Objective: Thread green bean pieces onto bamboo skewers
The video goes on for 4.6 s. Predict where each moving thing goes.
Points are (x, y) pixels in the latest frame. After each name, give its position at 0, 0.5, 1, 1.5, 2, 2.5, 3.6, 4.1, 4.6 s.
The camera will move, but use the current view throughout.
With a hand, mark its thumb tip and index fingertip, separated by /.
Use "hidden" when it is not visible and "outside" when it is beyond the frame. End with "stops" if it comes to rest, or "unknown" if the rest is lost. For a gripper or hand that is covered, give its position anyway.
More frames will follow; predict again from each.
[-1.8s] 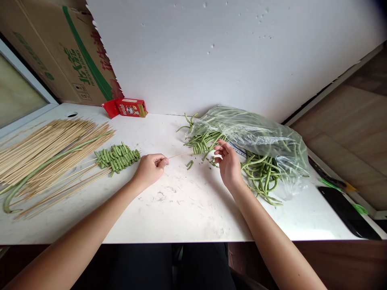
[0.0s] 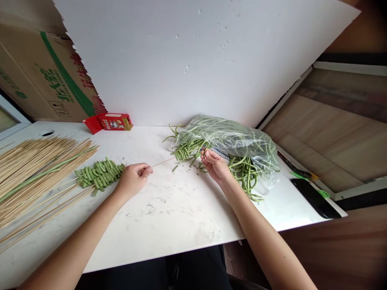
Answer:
right hand: (205, 153)/(204, 151) (205, 152)/(201, 150) (204, 152)/(201, 150) (204, 152)/(202, 151) (203, 152)/(200, 151) (201, 153)/(199, 151) (202, 153)/(199, 156) stops

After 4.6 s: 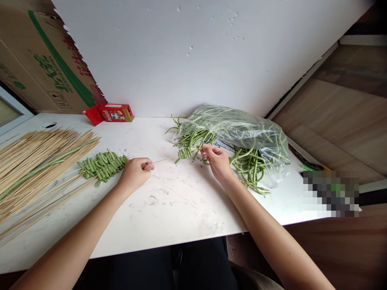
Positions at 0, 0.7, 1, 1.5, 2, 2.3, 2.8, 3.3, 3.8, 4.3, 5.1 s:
right hand: (203, 145)/(202, 149) (195, 149)/(194, 153) (200, 149)/(197, 150) (198, 151)/(196, 150) (196, 152)/(195, 148) (195, 152)/(195, 148) (196, 153)/(196, 148) (195, 155)/(196, 149) (195, 154)/(195, 148) (195, 154)/(196, 150) (198, 151)/(197, 146)

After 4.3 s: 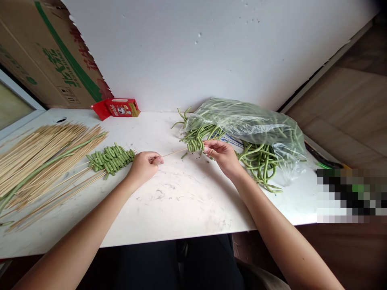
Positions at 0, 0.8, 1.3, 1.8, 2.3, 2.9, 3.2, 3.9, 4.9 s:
right hand: (203, 149)/(204, 145) (206, 146)/(205, 141) (217, 137)/(214, 138) (218, 136)/(215, 137) (218, 135)/(215, 136) (217, 136)/(215, 139) stops

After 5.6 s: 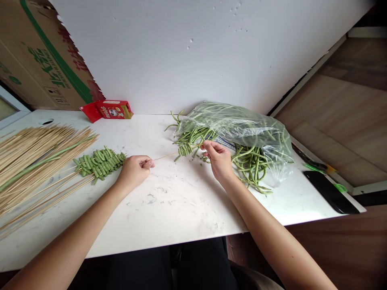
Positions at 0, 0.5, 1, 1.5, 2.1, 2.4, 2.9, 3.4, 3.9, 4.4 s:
bamboo skewer with green bean pieces: (179, 151) (179, 151) (179, 151) (180, 150) (176, 144) (175, 143) (175, 142) (177, 144) stops
short green bean piece: hidden hidden hidden hidden hidden (183, 154) (192, 148) (201, 143) stops
right hand: (204, 142)/(203, 144) (203, 142)/(202, 144) (196, 145)/(196, 149) (199, 143)/(195, 147) (188, 158)/(179, 153) (182, 159)/(173, 158) (191, 148)/(190, 146) (208, 137)/(207, 139) (207, 140)/(207, 137) (206, 140)/(206, 136)

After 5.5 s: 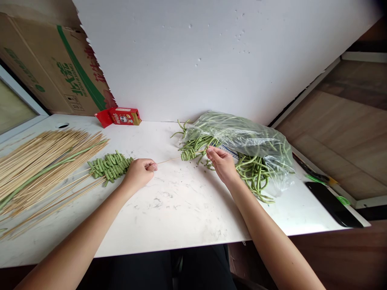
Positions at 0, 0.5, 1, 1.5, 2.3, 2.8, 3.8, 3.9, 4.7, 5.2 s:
bamboo skewer with green bean pieces: (181, 156) (181, 157) (184, 154) (185, 156) (185, 154) (179, 154) (158, 185) (158, 186) (156, 186) (154, 186)
long curved green bean: hidden hidden hidden hidden hidden hidden hidden hidden (228, 150) (238, 155)
left hand: (155, 167)/(156, 172) (155, 168)/(155, 172) (158, 166)/(159, 170) (158, 167)/(159, 171) (158, 166)/(159, 170) (149, 168)/(148, 170) (124, 201)/(125, 204) (125, 202)/(125, 202) (129, 203)/(129, 203) (127, 202)/(128, 205)
right hand: (208, 149)/(208, 151) (207, 150)/(206, 153) (211, 147)/(207, 148) (207, 150)/(205, 152) (215, 145)/(205, 150) (225, 143)/(212, 145) (222, 144)/(210, 148) (229, 142)/(216, 145) (218, 157)/(218, 158) (242, 162)/(247, 170)

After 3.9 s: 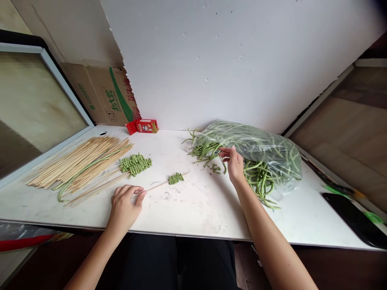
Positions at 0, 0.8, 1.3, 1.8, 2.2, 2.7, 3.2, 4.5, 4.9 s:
long curved green bean: hidden (234, 156) (237, 158) (257, 121) (280, 79) (292, 125) outside (185, 207) (183, 206)
thin green bean: hidden hidden (207, 167) (207, 167) (207, 167) (207, 167) (207, 167) (220, 157) (218, 147)
left hand: (143, 191)/(143, 192) (145, 193)/(145, 193) (144, 192)/(144, 195) (139, 192)/(139, 194) (139, 191)/(140, 193) (139, 191)/(139, 192) (174, 235)/(157, 188) (151, 200)/(160, 211) (150, 198)/(159, 209)
right hand: (231, 147)/(220, 149) (223, 162)/(225, 163) (241, 164)/(245, 171) unknown

